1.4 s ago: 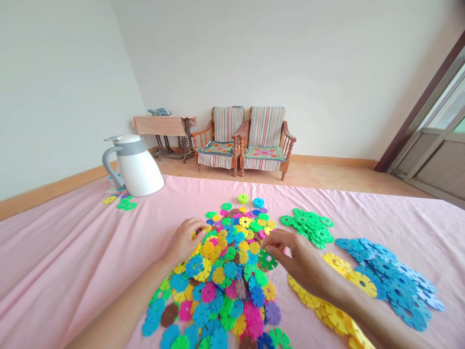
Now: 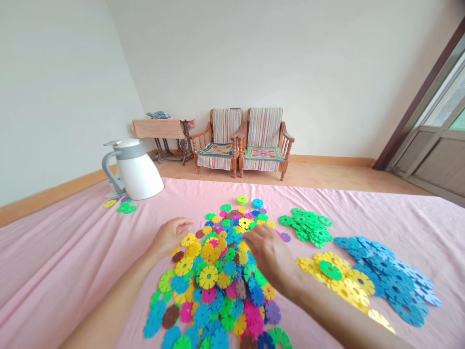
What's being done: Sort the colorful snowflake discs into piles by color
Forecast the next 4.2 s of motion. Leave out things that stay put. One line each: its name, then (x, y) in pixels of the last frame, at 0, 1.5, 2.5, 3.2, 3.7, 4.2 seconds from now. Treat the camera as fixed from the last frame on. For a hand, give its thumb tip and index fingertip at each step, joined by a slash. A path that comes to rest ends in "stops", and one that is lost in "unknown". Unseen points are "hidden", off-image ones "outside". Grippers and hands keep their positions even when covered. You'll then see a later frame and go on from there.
large green snowflake disc: (330, 270) (330, 270) (330, 270) (330, 270) (330, 270) (331, 260)
large yellow snowflake disc: hidden hidden (207, 250) (262, 273) hidden hidden
left hand: (191, 228)/(194, 225) (225, 288)/(235, 250) (211, 255)/(215, 244) (257, 267)/(258, 272) (270, 268)/(272, 273) (252, 253)/(252, 255)
right hand: (251, 242)/(249, 247) (248, 293)/(230, 266) (294, 325)/(275, 314) (295, 312)/(289, 296) (328, 285)/(317, 284) (331, 267)/(318, 255)

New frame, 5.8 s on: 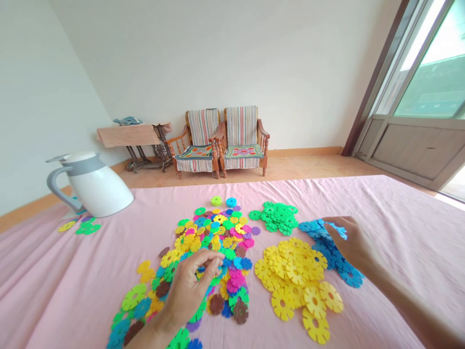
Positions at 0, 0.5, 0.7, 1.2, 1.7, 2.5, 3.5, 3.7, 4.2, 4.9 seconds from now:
large green snowflake disc: hidden hidden hidden hidden hidden hidden (248, 282) (261, 270) hidden hidden
left hand: (220, 263)/(225, 263) (199, 345)/(216, 325) (196, 306)/(210, 291) (181, 274)/(189, 258) outside/(158, 300) (182, 259)/(191, 243) (239, 273)/(242, 274) (215, 256)/(219, 255) (199, 249)/(202, 248) (187, 246)/(191, 245)
right hand: (326, 225)/(321, 224) (302, 241)/(296, 238) (265, 263)/(256, 261) (230, 270)/(227, 277) (260, 277)/(251, 277) (261, 283)/(251, 284) (259, 283)/(257, 290) (270, 265)/(266, 268) (292, 218)/(289, 219) (237, 269)/(232, 275)

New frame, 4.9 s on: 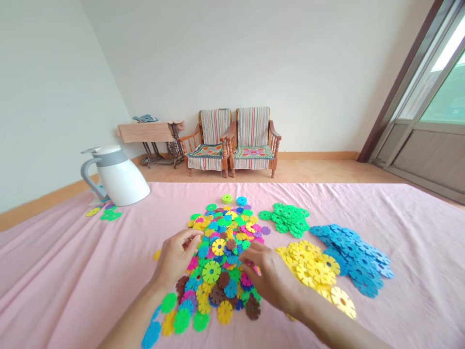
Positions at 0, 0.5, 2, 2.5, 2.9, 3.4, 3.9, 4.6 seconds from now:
large lime green snowflake disc: (211, 272) (211, 272) (226, 194) stops
large green snowflake disc: hidden hidden hidden hidden hidden hidden (190, 261) (190, 249)
left hand: (200, 238)/(203, 237) (207, 286)/(215, 265) (229, 200)/(227, 195) (230, 200)/(227, 192) (194, 271)/(204, 276) (191, 287)/(208, 277) (202, 270)/(203, 263) (202, 247)/(200, 251)

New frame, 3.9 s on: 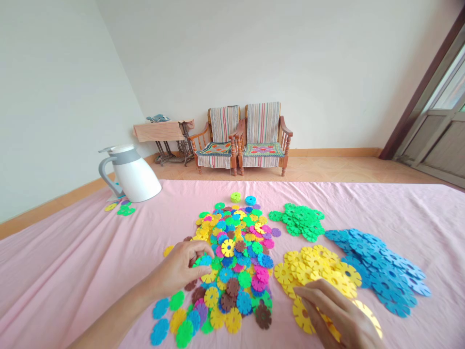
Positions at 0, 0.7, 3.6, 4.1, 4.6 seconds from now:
large green snowflake disc: (198, 260) (197, 248) hidden hidden hidden
large yellow snowflake disc: hidden hidden hidden (210, 271) (222, 253)
left hand: (210, 270)/(211, 262) (210, 246)/(208, 250) (257, 231)/(257, 231) (204, 279)/(207, 268) (220, 253)/(219, 250)

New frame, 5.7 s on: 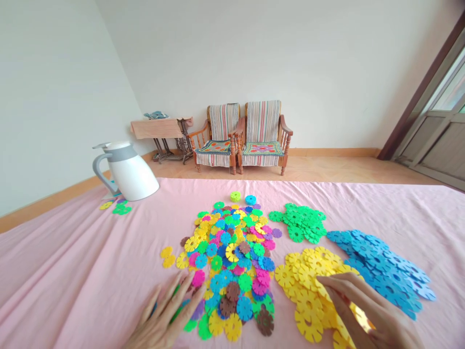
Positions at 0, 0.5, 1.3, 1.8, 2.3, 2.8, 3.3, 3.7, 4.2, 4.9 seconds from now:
large green snowflake disc: hidden hidden hidden hidden hidden (212, 270) (286, 216) hidden hidden hidden
left hand: (184, 333)/(199, 295) (219, 324)/(235, 289) (176, 338)/(184, 324) (185, 300)/(199, 291) (203, 288)/(215, 279) (208, 260)/(208, 274) (285, 208)/(284, 217) (264, 235)/(270, 235) outside/(260, 320) (224, 345)/(225, 317)

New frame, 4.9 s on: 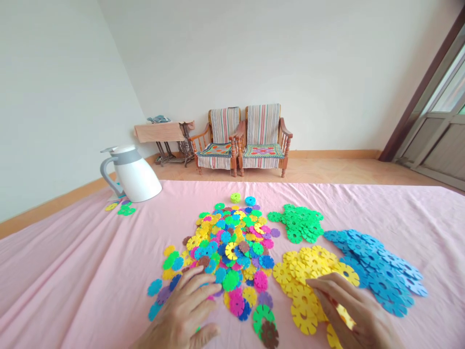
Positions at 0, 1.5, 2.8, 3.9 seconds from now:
large yellow snowflake disc: hidden (193, 241) (296, 264) hidden
left hand: (224, 335)/(225, 310) (196, 245)/(199, 235) (300, 276)/(308, 265) (203, 230)/(201, 234)

